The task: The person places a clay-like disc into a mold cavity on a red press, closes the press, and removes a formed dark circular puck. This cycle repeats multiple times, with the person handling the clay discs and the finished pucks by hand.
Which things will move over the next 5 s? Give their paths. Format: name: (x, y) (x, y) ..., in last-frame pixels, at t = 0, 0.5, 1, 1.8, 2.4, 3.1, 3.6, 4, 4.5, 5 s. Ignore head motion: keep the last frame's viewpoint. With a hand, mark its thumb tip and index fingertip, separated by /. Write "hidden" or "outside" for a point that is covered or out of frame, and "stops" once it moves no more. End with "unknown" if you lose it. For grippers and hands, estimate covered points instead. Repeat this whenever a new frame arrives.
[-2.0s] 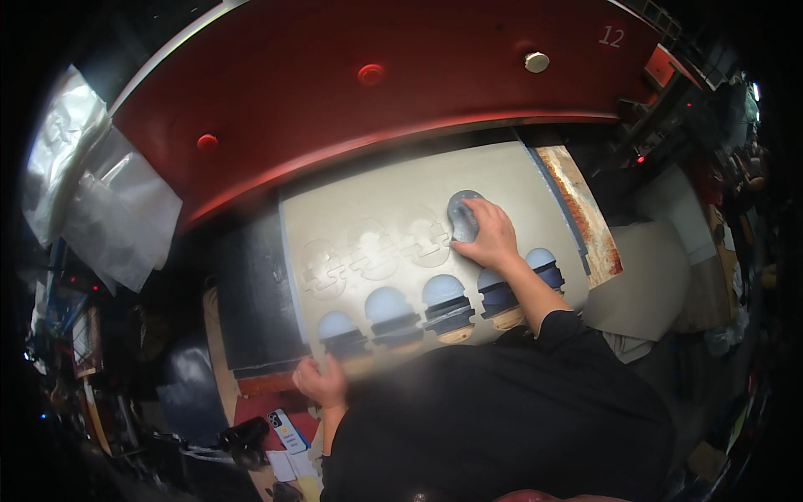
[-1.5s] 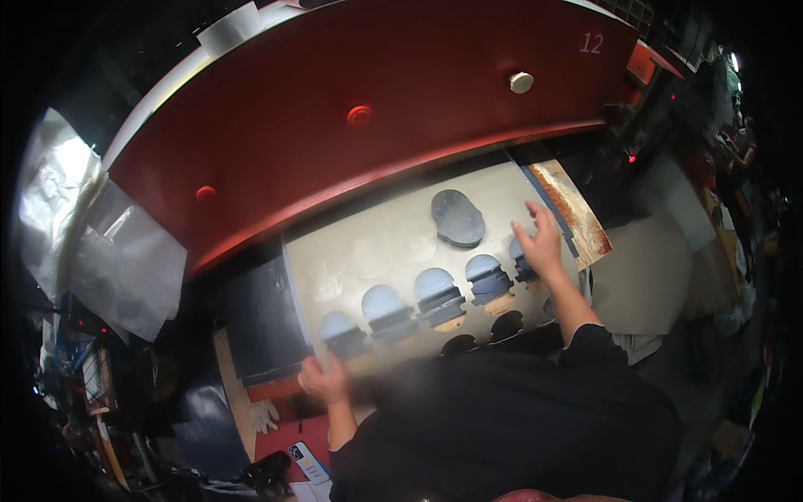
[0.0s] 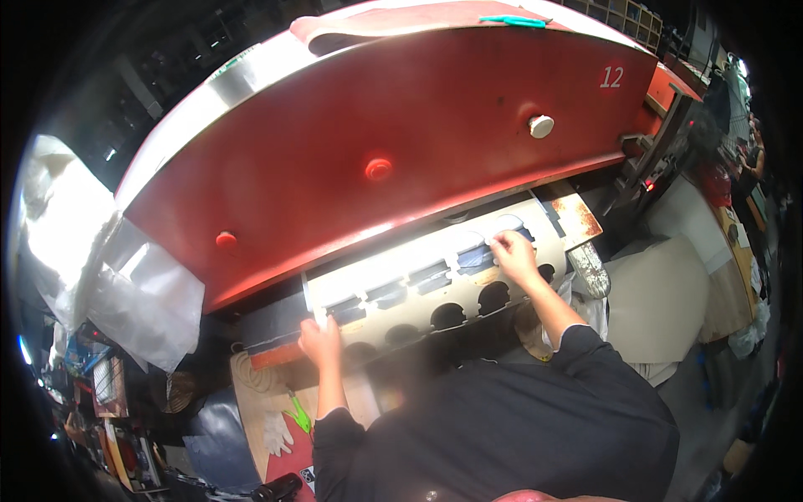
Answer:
dark oval cutting die: hidden (473, 267) (540, 257) (541, 254) (533, 258) (526, 237) stops
beige sheet with cutouts: (433, 279) (438, 302) (448, 315) (449, 315) (450, 314) (429, 294) stops
dark sliding cutting board: (276, 320) (282, 359) stops
left hand: (330, 318)/(317, 325) (354, 407)/(342, 415) (359, 422)/(347, 431) (359, 421)/(348, 429) (359, 421)/(347, 428) (365, 375)/(351, 383) (324, 470)/(314, 476) outside (271, 490)/outside (267, 499)/outside
right hand: (491, 241)/(494, 241) (466, 296)/(470, 254) (531, 282)/(543, 243) (534, 278)/(543, 242) (528, 281)/(535, 243) (450, 361)/(436, 348) (452, 340)/(441, 330) (445, 335)/(438, 324) (455, 332)/(448, 322) (455, 334)/(447, 323)

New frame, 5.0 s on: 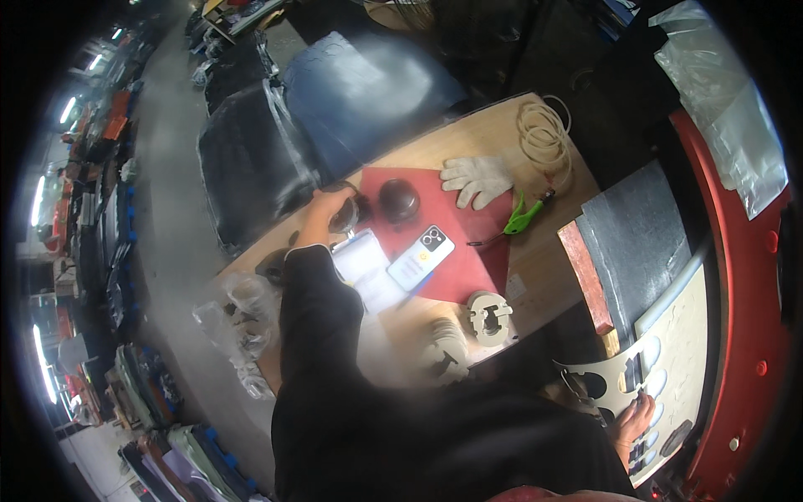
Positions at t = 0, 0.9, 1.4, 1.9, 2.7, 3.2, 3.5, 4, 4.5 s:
oval cutting die with lilac foam: (343, 208) (423, 344) (544, 391) (582, 418) (590, 409) (597, 414) (598, 425) (598, 425) (595, 415)
left hand: (352, 188)/(328, 195) (416, 284)/(456, 330) (528, 350)/(574, 359) (578, 433)/(598, 366) (607, 386)/(590, 361) (562, 440)/(606, 361) (562, 449)/(622, 388) (564, 448)/(623, 393) (560, 437)/(608, 364)
right hand: (634, 404)/(641, 394) (637, 395)/(646, 390) (598, 404)/(608, 382) (599, 418)/(586, 376) (620, 391)/(581, 395) (623, 397)/(590, 397) (621, 406)/(591, 399) (620, 407)/(590, 397) (626, 413)/(587, 396)

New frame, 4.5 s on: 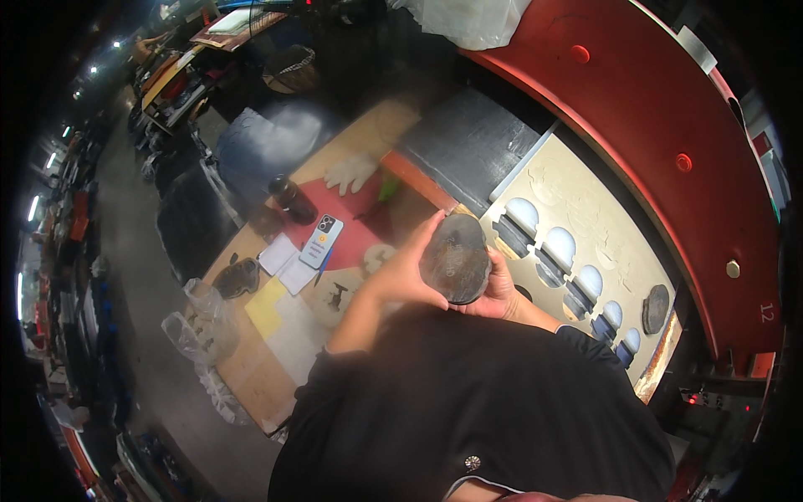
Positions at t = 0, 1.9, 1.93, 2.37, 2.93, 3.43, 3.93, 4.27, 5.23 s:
oval cutting die with lilac foam: (455, 260) (405, 223) (405, 222) (400, 215) (395, 209) (395, 208) (395, 213) stops
left hand: (446, 306)/(442, 214) (408, 244)/(386, 191) (411, 250)/(384, 192) (409, 254)/(372, 189) (402, 244)/(365, 187) (396, 240)/(368, 189) (395, 242)/(369, 195) stops
right hand: (492, 247)/(440, 249) (424, 238)/(396, 228) (423, 236)/(397, 226) (415, 236)/(394, 218) (416, 235)/(392, 214) (413, 239)/(389, 211) (416, 242)/(388, 214) (418, 243)/(387, 218) (414, 244)/(383, 220)

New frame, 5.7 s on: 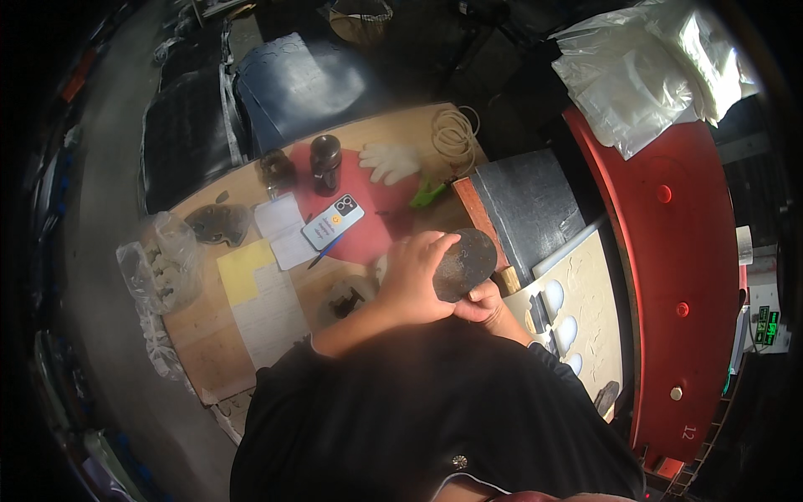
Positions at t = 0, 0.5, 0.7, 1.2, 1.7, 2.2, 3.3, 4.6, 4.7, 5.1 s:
oval cutting die with lilac foam: (463, 265) (463, 263) (453, 256) (416, 243) (422, 255) (325, 233) (276, 161) hidden hidden hidden
beige sheet with cutouts: (582, 325) (582, 325) (582, 325) (582, 325) (582, 325) (582, 325) (582, 325) (586, 357) (584, 356) (568, 360)
dark sliding cutting board: (527, 207) (527, 207) (527, 207) (527, 207) (527, 207) (527, 207) (527, 207) (551, 209) (553, 210) (531, 207)
left hand: (454, 297)/(457, 236) (453, 295)/(454, 235) (450, 289)/(440, 223) (393, 224)/(430, 234) (392, 228)/(439, 243) (303, 220)/(329, 217) (298, 166)/(263, 156) (512, 295)/(520, 271) (510, 292)/(519, 269) (505, 279)/(515, 255)
right hand: (475, 298)/(443, 255) (473, 293)/(443, 255) (485, 267)/(444, 254) (475, 234)/(448, 234) (471, 226)/(436, 234) (479, 241)/(449, 239) (474, 279)/(460, 278) (562, 409)/(566, 411) stops

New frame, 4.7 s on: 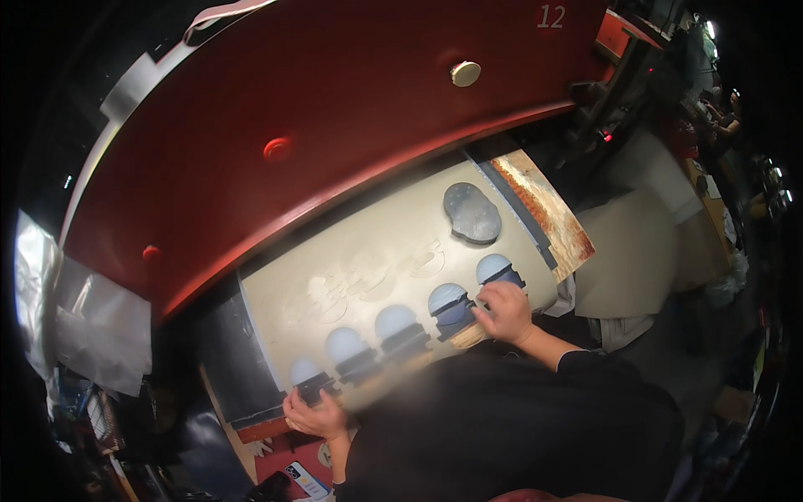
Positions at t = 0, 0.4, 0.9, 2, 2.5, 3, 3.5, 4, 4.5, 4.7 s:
dark oval cutting die: (472, 213) (472, 213) (472, 213) (472, 213) (477, 217) (545, 209) (558, 225) stops
beige sheet with cutouts: (391, 289) (399, 301) (388, 303) (411, 315) (387, 296) (400, 291) (417, 297) stops
dark sliding cutting board: (233, 355) (236, 376) (243, 391) (245, 392) (237, 370) stops
left hand: (321, 391)/(294, 390) (313, 386)/(283, 391) (305, 376)/(278, 383) (307, 385)/(281, 390) (319, 406)/(291, 407) (324, 407)/(295, 407) (405, 369)/(381, 366) (533, 290)/(525, 290) (538, 315)/(518, 293) (532, 317)/(512, 297)
right hand: (476, 308)/(481, 299) (470, 307)/(474, 298) (526, 166)/(527, 167) (487, 296)/(497, 294) (464, 248)/(465, 208) (531, 216)/(538, 197) (518, 232)/(518, 211) (496, 226)/(491, 205) (508, 293)/(494, 244) (510, 294)/(495, 244)

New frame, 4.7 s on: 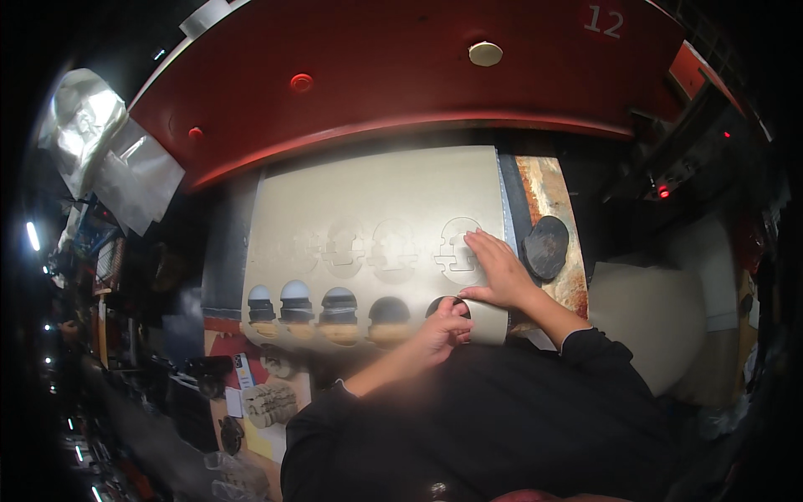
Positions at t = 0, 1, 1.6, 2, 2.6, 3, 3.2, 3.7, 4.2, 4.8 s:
beige sheet with cutouts: (376, 254) (366, 257) (359, 261) (357, 261) (355, 261) (354, 259) (355, 260) (358, 261) (355, 255) (348, 252)
beige oval cut pieces: (458, 247) (490, 201) (387, 255) (382, 248) (375, 251) (378, 247) (417, 181) (319, 256) (324, 264) (311, 190)
left hand: (469, 323)/(469, 297) (410, 305)/(420, 294) (413, 316)/(409, 298) (407, 316)/(397, 286) (394, 305)/(391, 269) (385, 302)/(393, 282) (363, 301)/(359, 295) (383, 324)/(373, 302) (362, 318)/(369, 306) (315, 309)/(312, 293)
right hand: (464, 291)/(469, 238) (507, 194)/(503, 185) (422, 252)/(399, 242) (415, 250)/(400, 240) (399, 270)/(394, 244) (409, 246)/(402, 231) (443, 170)/(439, 166) (361, 250)/(347, 241) (374, 284)/(352, 264) (354, 193)/(345, 177)

